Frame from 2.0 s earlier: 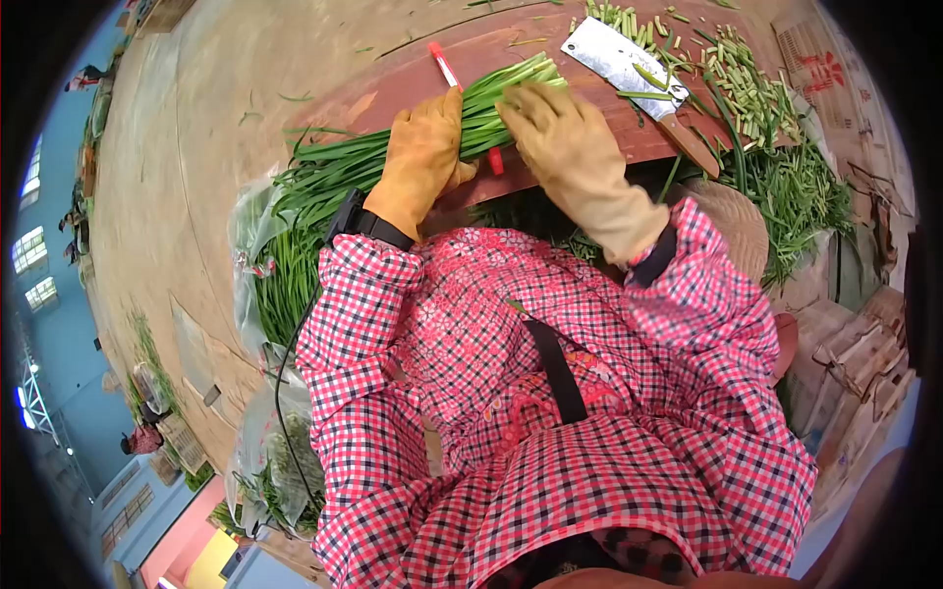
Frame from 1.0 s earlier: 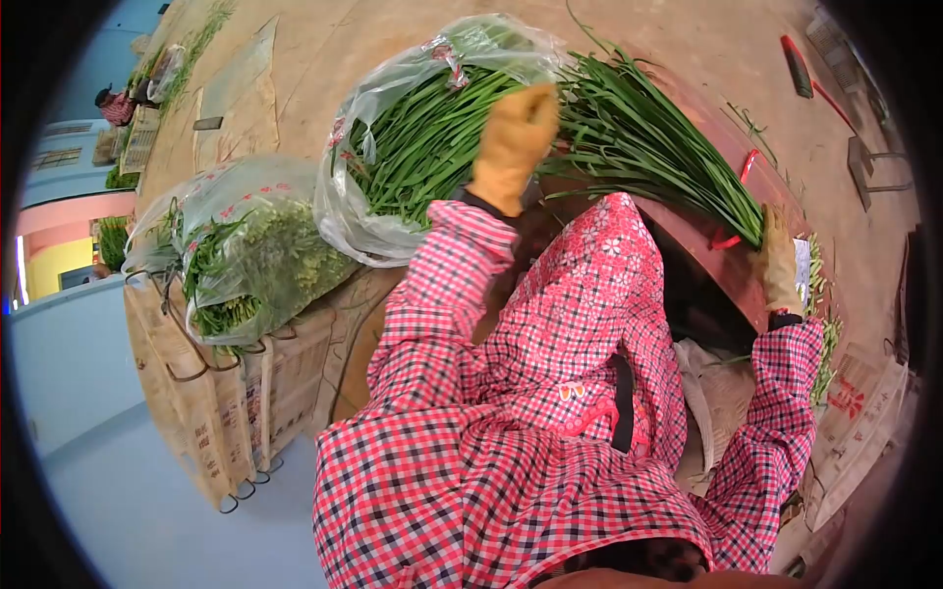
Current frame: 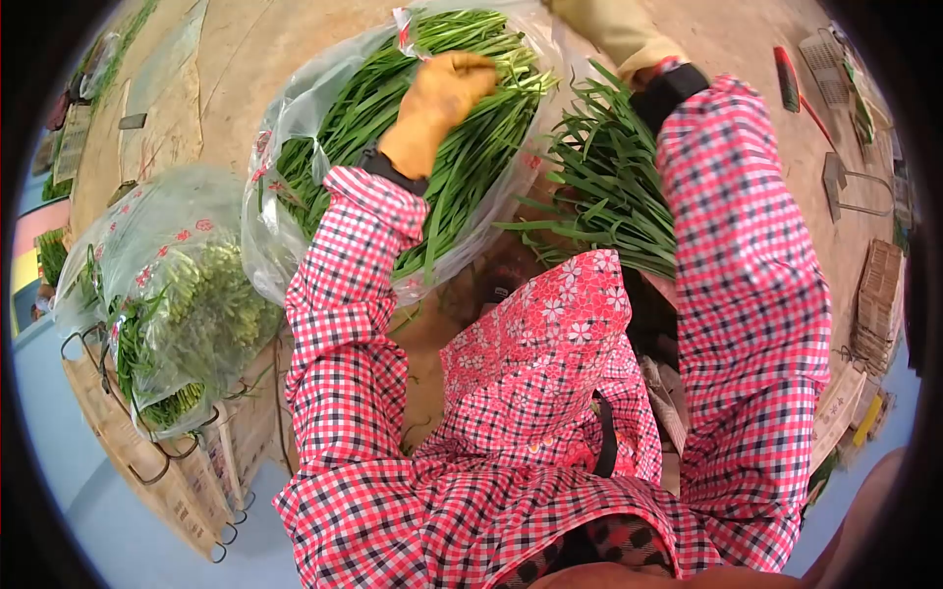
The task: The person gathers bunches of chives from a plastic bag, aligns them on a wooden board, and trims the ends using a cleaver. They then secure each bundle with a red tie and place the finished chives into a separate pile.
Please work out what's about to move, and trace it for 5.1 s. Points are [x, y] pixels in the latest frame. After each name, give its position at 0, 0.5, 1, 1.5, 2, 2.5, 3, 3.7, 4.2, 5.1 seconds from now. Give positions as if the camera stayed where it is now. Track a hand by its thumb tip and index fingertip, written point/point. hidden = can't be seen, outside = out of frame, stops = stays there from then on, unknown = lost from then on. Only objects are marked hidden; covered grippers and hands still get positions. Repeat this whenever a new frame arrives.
bunch of green chives: hidden hidden hidden [470, 98] [469, 98] [479, 96] [469, 104] [439, 110] [468, 103] [488, 114]
clear plastic bag of chives: [398, 147] [387, 105] [400, 99] [439, 87] [452, 85] [465, 70] [460, 90] [529, 124] stops
left hand: [499, 72]/[488, 60] [522, 86]/[498, 28] [512, 65]/[484, 34] [529, 81]/[518, 59] [532, 71]/[519, 50] [539, 80]/[532, 67] [530, 88]/[521, 66] [464, 92]/[451, 66] [501, 83]/[501, 50] [492, 112]/[469, 48]
right hand: outside outside outside outside outside outside outside [472, 74]/[466, 43] [493, 60]/[483, 44] [500, 142]/[488, 127]

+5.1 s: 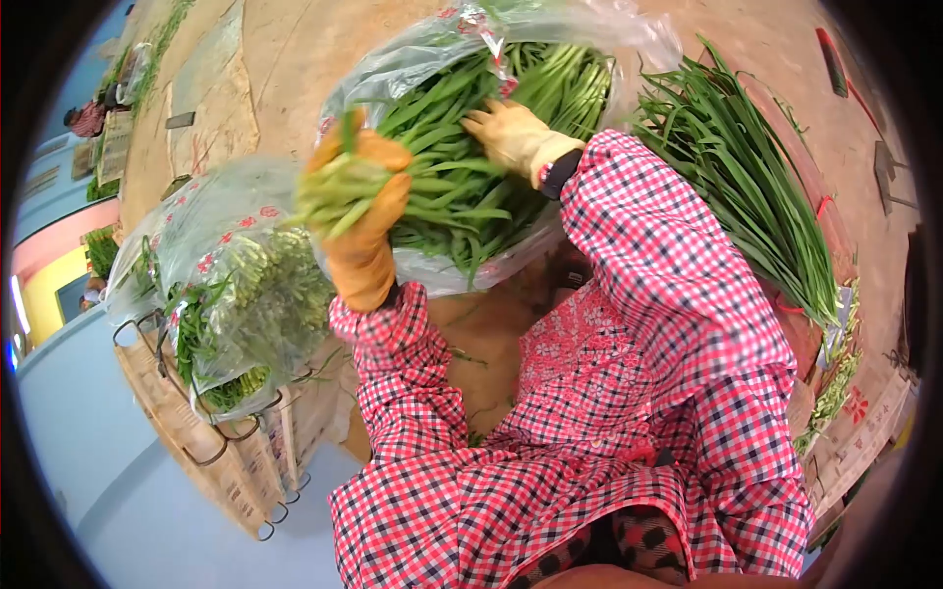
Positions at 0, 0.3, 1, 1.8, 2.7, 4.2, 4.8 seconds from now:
bunch of green chives: [405, 188] [309, 209] [514, 259] [639, 281] [572, 332] [728, 119] [728, 94]
left hand: [410, 183]/[352, 114] [212, 215]/[166, 192] [553, 250]/[546, 206] [656, 196]/[644, 165] [549, 326]/[572, 297] [763, 132]/[746, 97] [720, 94]/[723, 74]
right hand: [487, 141]/[470, 126] [538, 122]/[518, 104] [602, 284]/[611, 212] [703, 230]/[691, 203] [615, 402]/[587, 388] [718, 82]/[710, 46] [715, 65]/[707, 25]

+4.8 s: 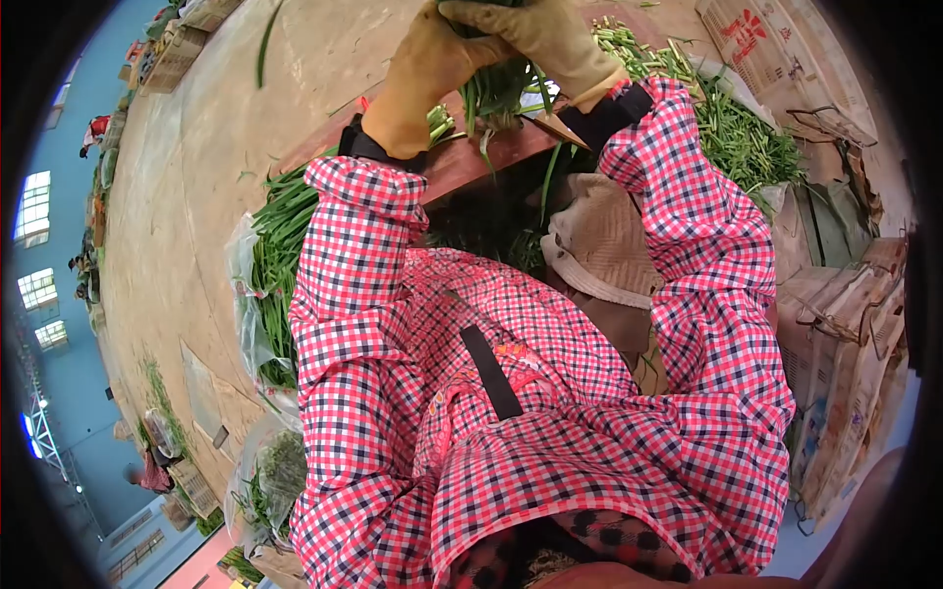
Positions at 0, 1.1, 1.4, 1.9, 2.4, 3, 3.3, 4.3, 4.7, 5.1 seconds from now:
bunch of green chives: [494, 37] [423, 95] [342, 174] [328, 194] [331, 190] [324, 213] [335, 215] [307, 240] [366, 212] [414, 259]
left hand: [494, 43]/[496, 22] [454, 102]/[460, 87] [325, 149]/[324, 114] [284, 171]/[282, 143] [280, 171]/[282, 142] [263, 203]/[270, 188] [276, 218]/[276, 209] [246, 249]/[254, 231] [310, 216]/[306, 202] [418, 264]/[384, 256]
right hand: [448, 6]/outside [399, 81]/[407, 30] [485, 253]/[465, 163] [544, 249]/[536, 245] [518, 201]/[518, 153] [517, 233]/[528, 204] [457, 234]/[450, 223] [627, 203]/[618, 188] [486, 215]/[441, 202] [518, 194]/[492, 180]

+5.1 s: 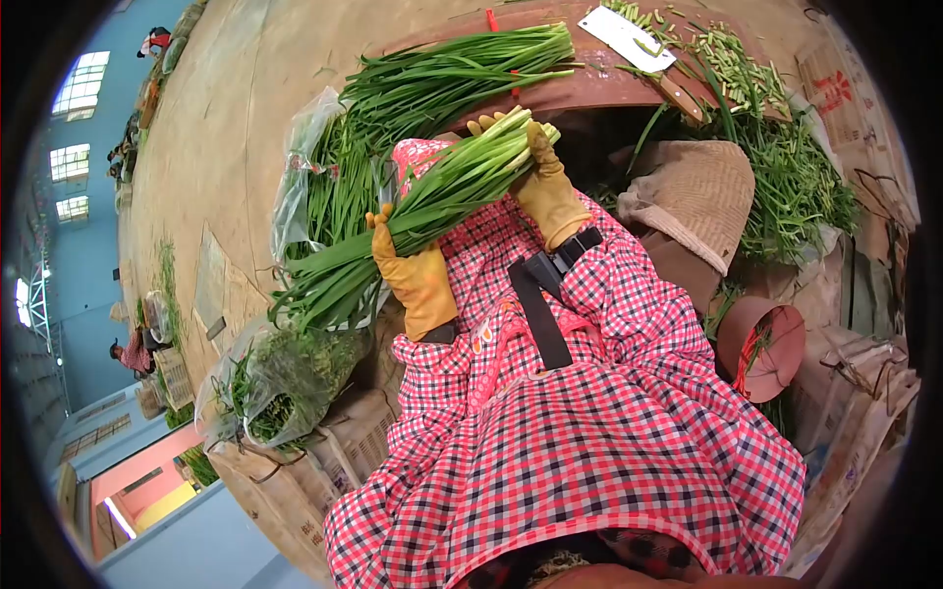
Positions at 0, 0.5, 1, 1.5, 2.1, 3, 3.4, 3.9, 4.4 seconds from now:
bunch of green chives: [420, 218] [455, 224] [497, 195] [568, 107] [585, 95] [490, 109] [492, 108] [491, 115] [491, 117]
cleaver with wooden handle: [635, 46] [635, 46] [635, 46] [643, 27] [682, 32] [586, 5] outside [575, 2] [560, 5]
left hand: [429, 220]/[386, 218] [441, 395]/[458, 331] [520, 218]/[484, 135] [583, 115]/[576, 87] [605, 92]/[590, 62] [515, 85]/[500, 56] [523, 87]/[503, 55] [513, 83]/[499, 60] [505, 80]/[499, 66]
right hand: [539, 129]/[505, 113] [528, 127]/[517, 114] [543, 114]/[531, 98] [653, 53]/[663, 45] [693, 64]/[706, 61] [639, 64]/[650, 55] [640, 61]/[649, 50] [631, 55]/[647, 52] [626, 55]/[641, 52]

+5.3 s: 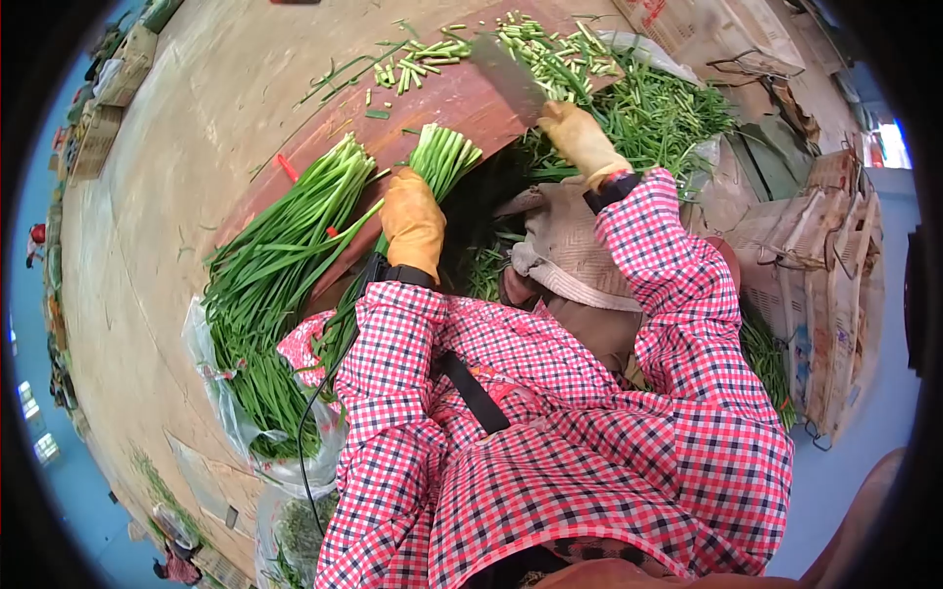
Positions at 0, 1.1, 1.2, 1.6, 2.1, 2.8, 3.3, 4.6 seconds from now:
bunch of green chives: [405, 224] [394, 202] [399, 197] [359, 220] [424, 214] [408, 213] [413, 302] [376, 175]
cleaver with wooden handle: [511, 81] outside outside [536, 17] [666, 42] [661, 29] [386, 212] [386, 212]
pile of cut chive ends: [557, 56] [534, 17] [545, 26] [582, 58] [693, 105] stops
left hand: [419, 197]/[408, 181] [409, 179]/[399, 161] [413, 179]/[402, 159] [372, 202]/[359, 185] [436, 190]/[429, 175] [435, 197]/[419, 170] [452, 314]/[443, 250] [437, 232]/[379, 155]
right hand: [537, 119]/[547, 114] [447, 37]/[449, 51] [480, 32]/[483, 44] [534, 55]/[529, 64] [602, 75]/[597, 88] [617, 52]/[626, 51] [520, 157]/[510, 177] [346, 183]/[336, 139]

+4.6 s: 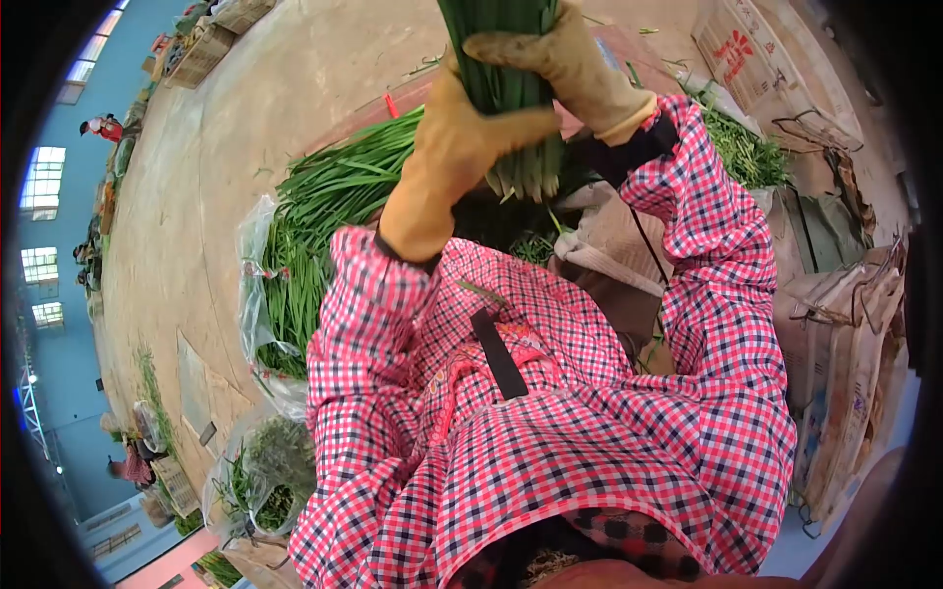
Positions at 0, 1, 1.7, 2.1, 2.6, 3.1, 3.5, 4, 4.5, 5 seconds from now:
bunch of green chives: [505, 66] outside [546, 3] [446, 8] [291, 119] [294, 134] [294, 139] [295, 164] [305, 168] [331, 171]
left hand: [550, 126]/[503, 57] outside [493, 33]/outside outside [218, 81]/[239, 81] [193, 125]/[220, 125] [197, 131]/[216, 122] [207, 143]/[216, 131] [242, 134]/[261, 134] [271, 134]/[287, 142]
right hand: [485, 57]/[475, 29] outside outside outside [478, 153]/[510, 92] [549, 123]/[544, 115] [472, 94]/[466, 30] [449, 140]/[436, 100] [456, 151]/[419, 112] [489, 101]/[478, 94]

